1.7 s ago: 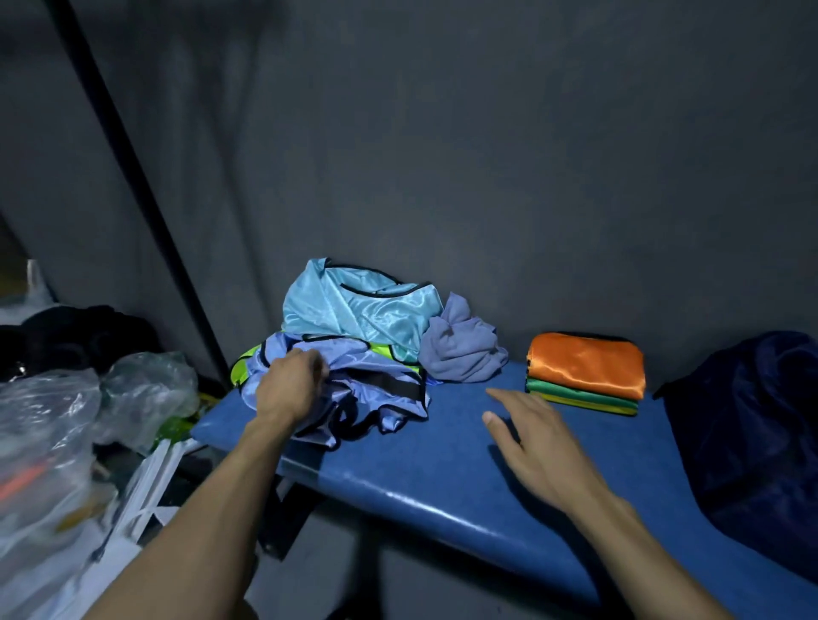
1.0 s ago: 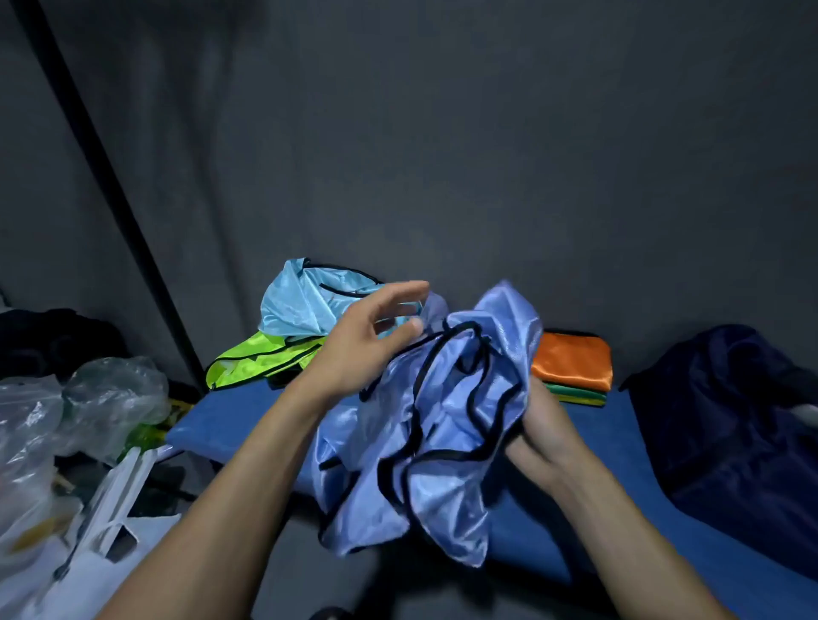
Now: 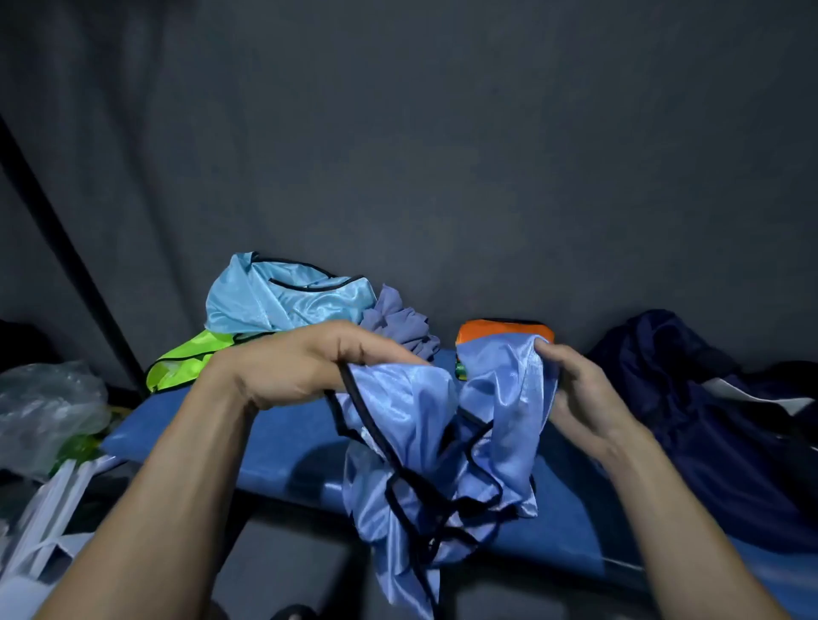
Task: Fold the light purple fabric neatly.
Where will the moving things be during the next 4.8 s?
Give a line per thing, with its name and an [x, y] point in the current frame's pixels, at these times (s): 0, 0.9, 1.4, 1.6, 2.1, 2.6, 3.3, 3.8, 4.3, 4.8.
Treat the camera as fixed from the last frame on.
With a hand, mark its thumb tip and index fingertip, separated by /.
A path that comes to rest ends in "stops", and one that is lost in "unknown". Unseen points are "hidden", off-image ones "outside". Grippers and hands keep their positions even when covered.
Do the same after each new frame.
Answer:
light purple satin vest with black trim: [447, 460] [457, 485] [436, 531] [450, 538] [483, 538] [463, 507] [422, 522] [438, 533] [397, 521] [411, 507]
left hand: [382, 395]/[423, 385] [375, 351]/[377, 360] [394, 346]/[412, 353] [432, 382]/[455, 393] [460, 390]/[472, 410] [412, 430]/[423, 453] [421, 384]/[429, 395] [424, 369]/[430, 379] [422, 349]/[435, 356] [413, 346]/[429, 355]
right hand: [531, 345]/[510, 352] [518, 327]/[512, 344] [484, 366]/[488, 380] [538, 346]/[526, 364] [524, 311]/[516, 320] [588, 285]/[582, 287] [456, 346]/[458, 373] [468, 330]/[477, 343] [449, 358]/[443, 365] [442, 348]/[427, 368]

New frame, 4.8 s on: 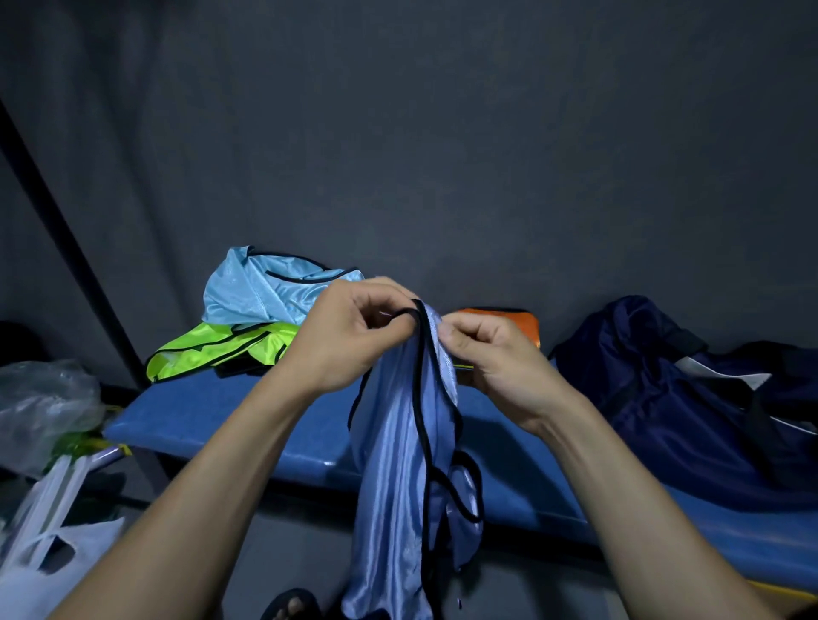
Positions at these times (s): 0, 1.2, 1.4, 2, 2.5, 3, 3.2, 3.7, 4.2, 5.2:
light purple satin vest with black trim: [409, 467] [418, 487] [422, 488] [440, 433] [424, 455] [479, 439] [494, 456] [469, 458] [467, 445] [417, 449]
left hand: [409, 323]/[423, 330] [437, 359]/[435, 361] [447, 381]/[401, 400] [324, 357]/[259, 361] [262, 302]/[272, 303] [250, 193]/[269, 147] [243, 183]/[239, 184] [199, 127]/[259, 190] [271, 200]/[281, 217] [429, 284]/[436, 283]
right hand: [435, 324]/[421, 344] [455, 345]/[451, 344] [479, 295]/[471, 295] [581, 195]/[567, 181] [601, 278]/[589, 266] [731, 202]/[709, 176] [783, 178]/[785, 144] outside/[774, 177] [726, 241]/[691, 216] [440, 270]/[454, 261]

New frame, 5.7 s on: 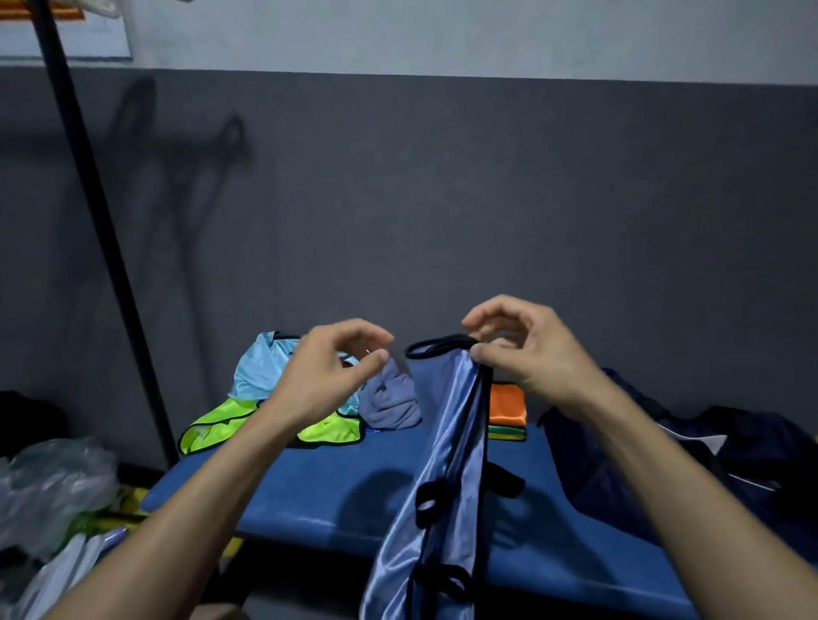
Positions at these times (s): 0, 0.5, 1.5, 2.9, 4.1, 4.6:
light purple satin vest with black trim: [441, 499] [485, 470] [447, 475] [442, 457] [487, 477] [657, 427]
left hand: [386, 352]/[393, 345] [420, 387]/[423, 355] [416, 321]/[419, 328] [444, 273]/[413, 282] [465, 239]/[428, 251] [581, 217]/[554, 249]
right hand: [476, 353]/[470, 334] [497, 307]/[481, 285] [506, 329]/[498, 310] [543, 312]/[535, 299] [576, 285]/[576, 272] [654, 191]/[663, 170]

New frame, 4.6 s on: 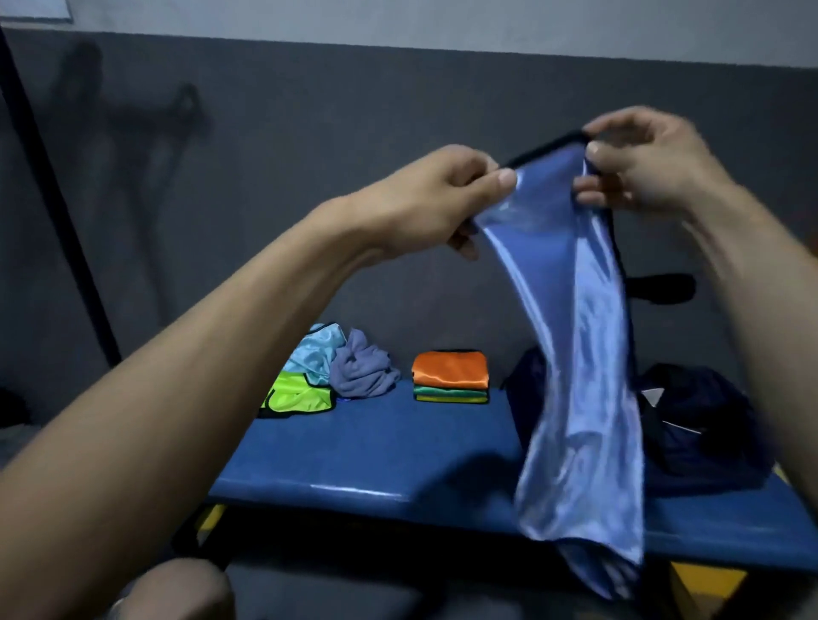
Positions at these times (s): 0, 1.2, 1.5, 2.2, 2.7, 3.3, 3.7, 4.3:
light purple satin vest with black trim: [582, 364] [343, 452] [334, 443] [351, 433] [363, 425] [358, 437] stops
left hand: [511, 174]/[490, 205] [305, 429]/[308, 426] [390, 443]/[393, 441] [472, 415]/[460, 425] [497, 360]/[492, 374] [481, 375]/[484, 378] [495, 491]/[483, 469] [479, 484]/[475, 471]
right hand: [586, 155]/[591, 135] [312, 379]/[305, 369] [460, 405]/[465, 396] [486, 426]/[506, 422] [510, 366]/[512, 353] [523, 383]/[519, 362] [521, 382]/[517, 365] [529, 389]/[525, 371]

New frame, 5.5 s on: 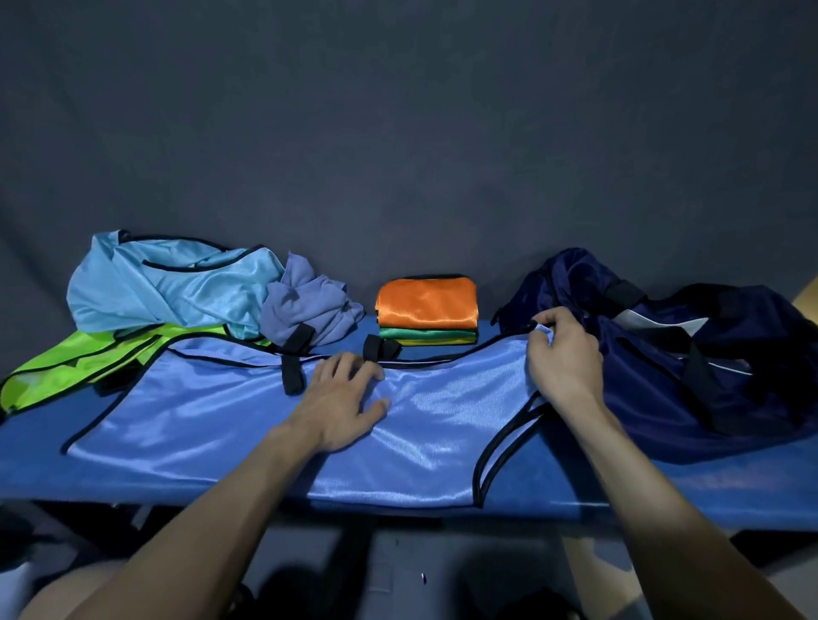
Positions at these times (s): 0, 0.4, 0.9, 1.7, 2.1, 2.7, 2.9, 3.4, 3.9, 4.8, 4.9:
light purple satin vest with black trim: [320, 424] [323, 424] [324, 423] [317, 427] [373, 447] [367, 452] [369, 451] [362, 445] [354, 445] [329, 441] [331, 439]
left hand: [386, 400]/[376, 379] [315, 378]/[286, 346] [289, 318]/[290, 339] [390, 402]/[398, 382] [464, 460]/[474, 423] [337, 384]/[319, 388] [329, 390]/[311, 389] [486, 451]/[499, 402] [493, 456]/[507, 406] [287, 365]/[276, 372] [279, 356]/[256, 373]
right hand: [543, 332]/[537, 323] [535, 331]/[527, 321] [536, 333]/[528, 323] [542, 332]/[535, 322] [597, 323]/[579, 318] [567, 324]/[552, 315] [570, 327]/[556, 321] [618, 344]/[603, 341] [584, 344]/[574, 328] [337, 373]/[333, 350] [355, 384]/[352, 363]

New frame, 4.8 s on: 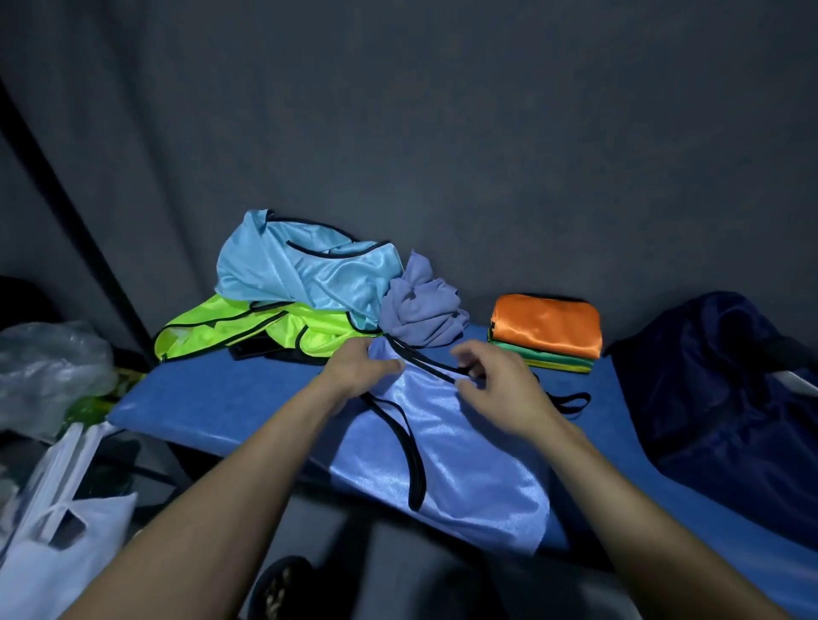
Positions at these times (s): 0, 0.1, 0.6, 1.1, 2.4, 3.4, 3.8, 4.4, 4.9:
light purple satin vest with black trim: [441, 447] [443, 446] [428, 442] [427, 437] [495, 459] [491, 457] [489, 458] [482, 459] [478, 461]
left hand: [407, 363]/[393, 367] [398, 353]/[378, 366] [370, 334]/[345, 354] [368, 325]/[354, 340] [512, 450]/[510, 411] [556, 387]/[542, 401] [555, 395]/[545, 405] [558, 392]/[551, 401] [558, 384]/[546, 397]
right hand: [460, 381]/[456, 357] [474, 396]/[471, 373] [491, 379]/[483, 388] [485, 374]/[485, 382] [590, 420]/[614, 421] [582, 407]/[595, 398] [580, 372]/[591, 396] [586, 366]/[619, 397] [594, 429]/[615, 412]

